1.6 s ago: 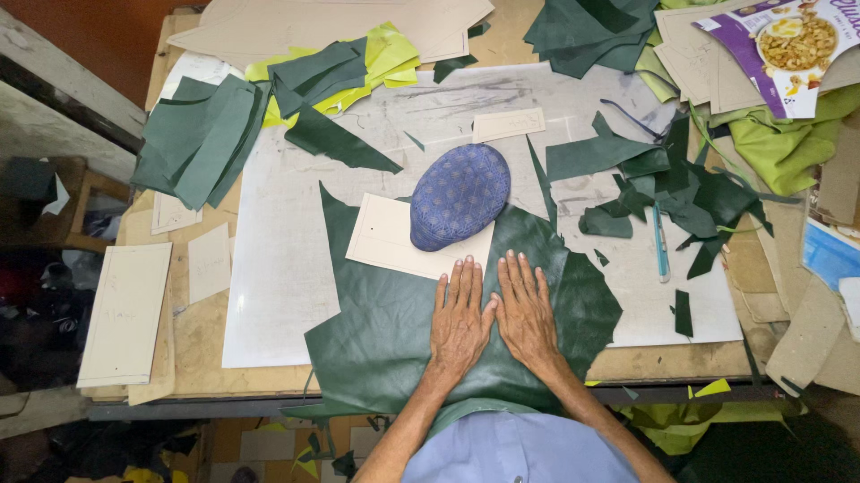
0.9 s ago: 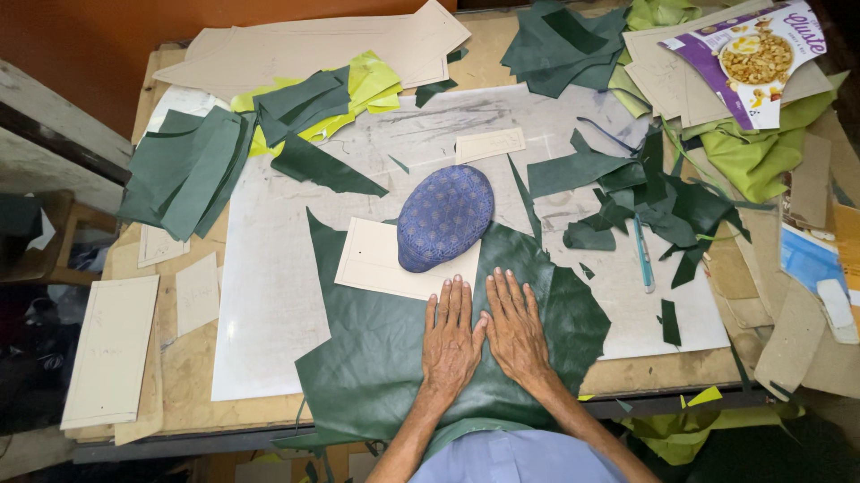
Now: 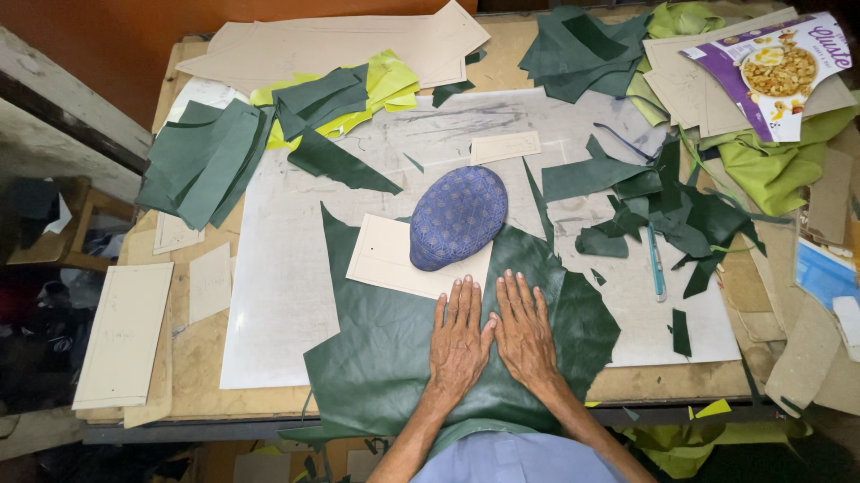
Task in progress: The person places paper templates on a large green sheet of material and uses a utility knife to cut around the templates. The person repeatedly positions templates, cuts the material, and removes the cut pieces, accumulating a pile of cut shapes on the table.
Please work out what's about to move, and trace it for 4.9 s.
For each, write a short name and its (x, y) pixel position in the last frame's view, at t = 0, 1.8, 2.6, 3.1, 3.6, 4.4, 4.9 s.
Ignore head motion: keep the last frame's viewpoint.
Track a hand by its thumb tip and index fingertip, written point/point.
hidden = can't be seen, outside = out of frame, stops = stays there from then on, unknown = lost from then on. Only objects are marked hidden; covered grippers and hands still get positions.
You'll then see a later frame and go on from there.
blue patterned cap: (458, 217) (458, 217) (458, 217) (458, 217) (458, 217) (463, 170) (466, 62)
right hand: (496, 316)/(503, 280) (430, 326)/(432, 311) (474, 294)/(474, 285) (470, 291)/(471, 281) (471, 305)/(476, 272) (646, 336)/(662, 308) (633, 301)/(644, 282)

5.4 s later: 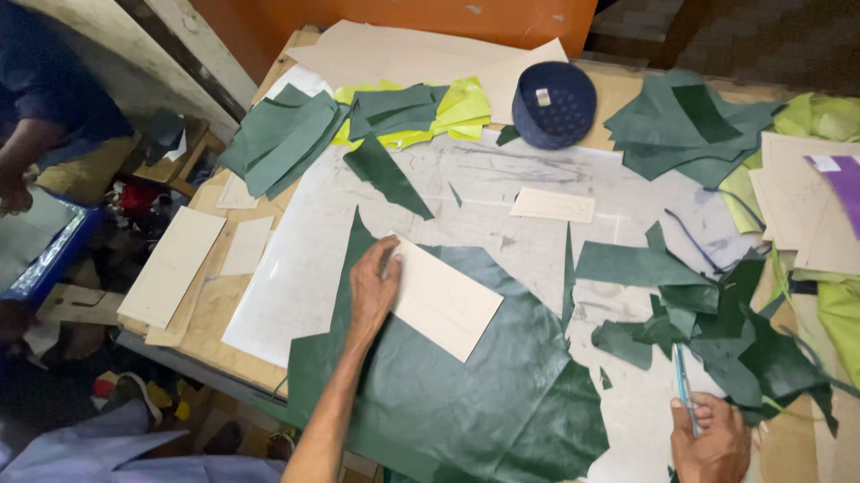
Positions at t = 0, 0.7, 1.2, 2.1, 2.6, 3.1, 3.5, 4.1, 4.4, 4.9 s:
rectangular cream paper template: (441, 297) (412, 290) (411, 279) stops
light blue utility knife: (684, 389) (594, 443) (467, 309) (459, 310) (461, 312) (479, 282) (382, 233) (400, 236) (464, 241) (523, 262)
left hand: (404, 259)/(398, 238) (362, 342)/(349, 313) (337, 280)/(346, 259) (338, 267)/(348, 251) (338, 270)/(353, 258) (385, 298)/(378, 268) (389, 300)/(381, 266) (392, 302)/(392, 276) (393, 305)/(398, 272) (395, 300)/(401, 266)
right hand: (673, 407)/(692, 407) (602, 455)/(596, 430) (464, 317)/(479, 300) (458, 320)/(474, 303) (458, 320)/(474, 304) (481, 301)/(496, 280) (391, 256)/(369, 239) (379, 264)/(361, 241) (442, 264)/(427, 246) (533, 281)/(534, 268)

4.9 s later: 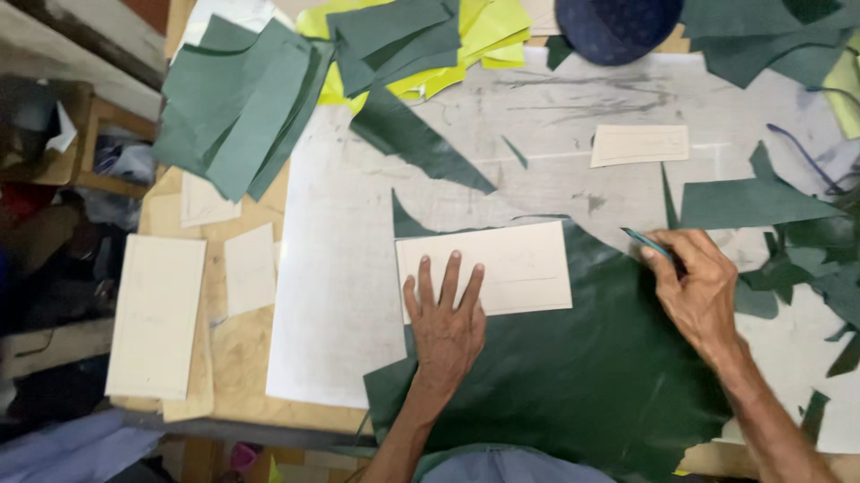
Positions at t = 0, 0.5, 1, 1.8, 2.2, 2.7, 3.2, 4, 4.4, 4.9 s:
light blue utility knife: (649, 244) (535, 305) (572, 309) (625, 314) (608, 301) (587, 284) (599, 280) (611, 289) (609, 284) (600, 284)
left hand: (474, 305)/(478, 267) (425, 291)/(442, 271) (421, 313)/(449, 279) (413, 290)/(455, 273) (423, 291)/(459, 276) (437, 313)/(442, 279) (448, 318)/(442, 285) (455, 317)/(442, 285) (455, 315)/(447, 283) (504, 312)/(511, 282)
right hand: (647, 256)/(646, 240) (537, 320)/(531, 299) (452, 346)/(413, 322) (584, 342)/(533, 304) (633, 331)/(585, 300) (565, 283)/(569, 285) (568, 280)/(573, 288) (577, 282)/(584, 287) (577, 277)/(585, 286) (570, 283)/(581, 283)

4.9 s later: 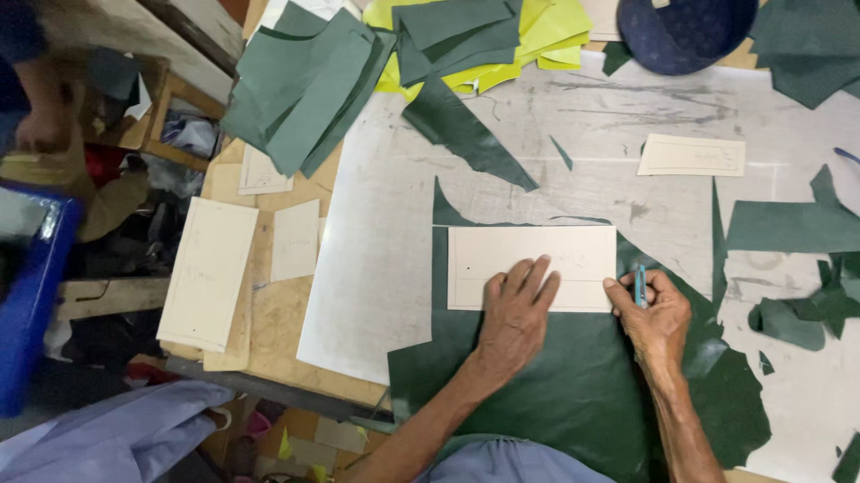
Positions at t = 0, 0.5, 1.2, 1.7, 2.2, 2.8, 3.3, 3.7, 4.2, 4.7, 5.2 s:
rectangular cream paper template: (531, 268) (537, 266) (525, 266) (524, 262) (524, 262) (524, 262) (524, 262) (525, 261) (488, 243) stops
light blue utility knife: (640, 286) (645, 285) (630, 284) (661, 273) (626, 243) (630, 276) (633, 304) (636, 326) hidden hidden hidden
left hand: (539, 304)/(549, 275) (523, 300)/(504, 266) (509, 305)/(482, 267) (554, 298)/(567, 280) (587, 304)/(603, 254) (583, 302)/(606, 254) (585, 306)/(587, 262) (577, 307)/(586, 266) (553, 267)/(567, 238) stops
right hand: (608, 282)/(620, 283) (613, 281)/(624, 266) (609, 282)/(620, 261) (652, 273)/(652, 251) (628, 241)/(634, 225) (619, 309)/(623, 286) (624, 344)/(628, 319) (652, 341)/(649, 317) (669, 319)/(629, 291) (658, 326)/(617, 289) (675, 334)/(629, 293)

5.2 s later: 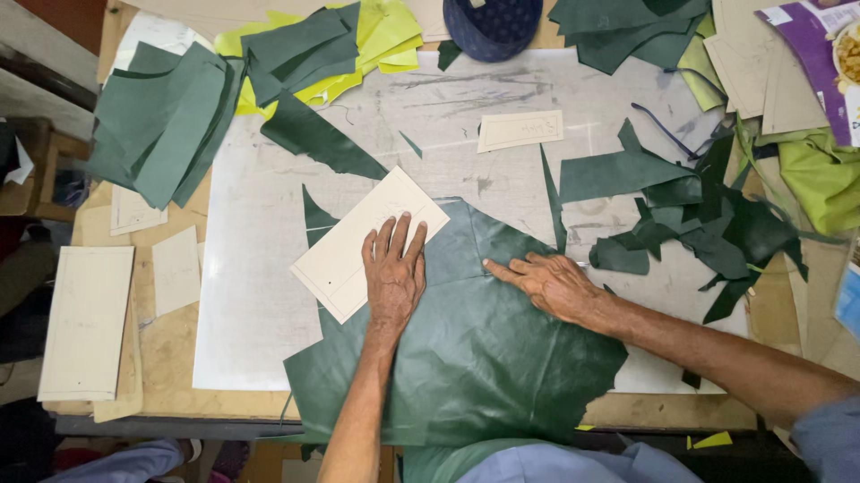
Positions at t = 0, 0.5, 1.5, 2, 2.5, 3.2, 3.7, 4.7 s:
rectangular cream paper template: (368, 243) (375, 243) (621, 224) outside outside outside hidden hidden
light blue utility knife: hidden (543, 235) (578, 227) stops
large dark green leather sheet: (457, 333) (457, 333) (457, 333) (457, 333) (457, 333) (457, 333) (471, 332) (287, 399)
rectangular green leather piece: hidden (415, 264) (415, 264) (415, 264) (415, 264) (415, 264) (310, 232) (276, 231)
left hand: (419, 252)/(422, 223) (362, 280)/(333, 244) (629, 335)/(618, 311) (550, 352)/(541, 333) (549, 354)/(536, 331) (379, 297)/(347, 278) (255, 259)/(246, 256) (250, 407)/(253, 382)
right hand: (534, 288)/(487, 260) (547, 253)/(544, 241) (704, 329)/(729, 298) outside outside (510, 339)/(506, 301) (468, 258)/(478, 225) outside

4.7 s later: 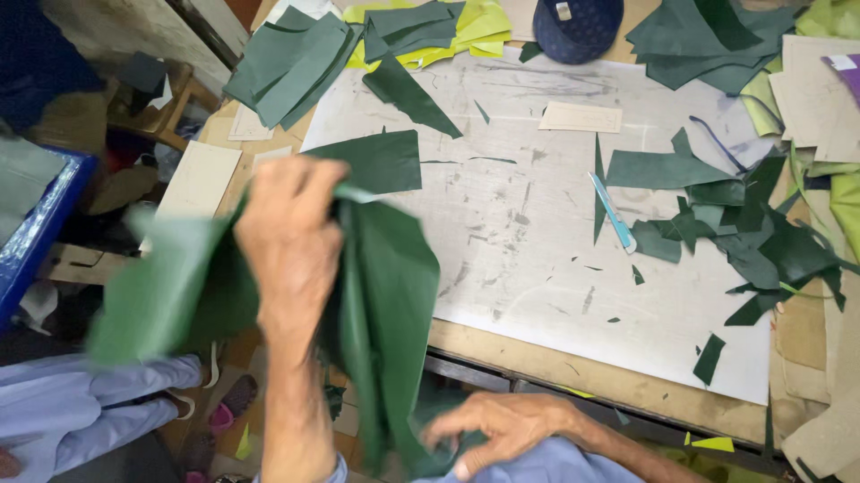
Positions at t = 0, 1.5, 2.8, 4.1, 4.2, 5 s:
light blue utility knife: (613, 213) (613, 213) (613, 213) (633, 256) (636, 255) (611, 269)
large dark green leather sheet: (322, 295) (466, 241) (478, 115) (471, 210) stops
rectangular green leather piece: (365, 164) (365, 164) (365, 164) (211, 157) (229, 140) (456, 251)
left hand: (326, 221)/(339, 194) (348, 177)/(354, 159) (309, 116)/(290, 77) (234, 156)/(212, 144) (269, 158)/(247, 137) (455, 269)/(457, 235)
right hand: (460, 430)/(438, 410) (591, 235)/(685, 192) (633, 151)/(664, 98) (626, 265)/(646, 257) (626, 262)/(644, 253) (611, 278)/(627, 279)

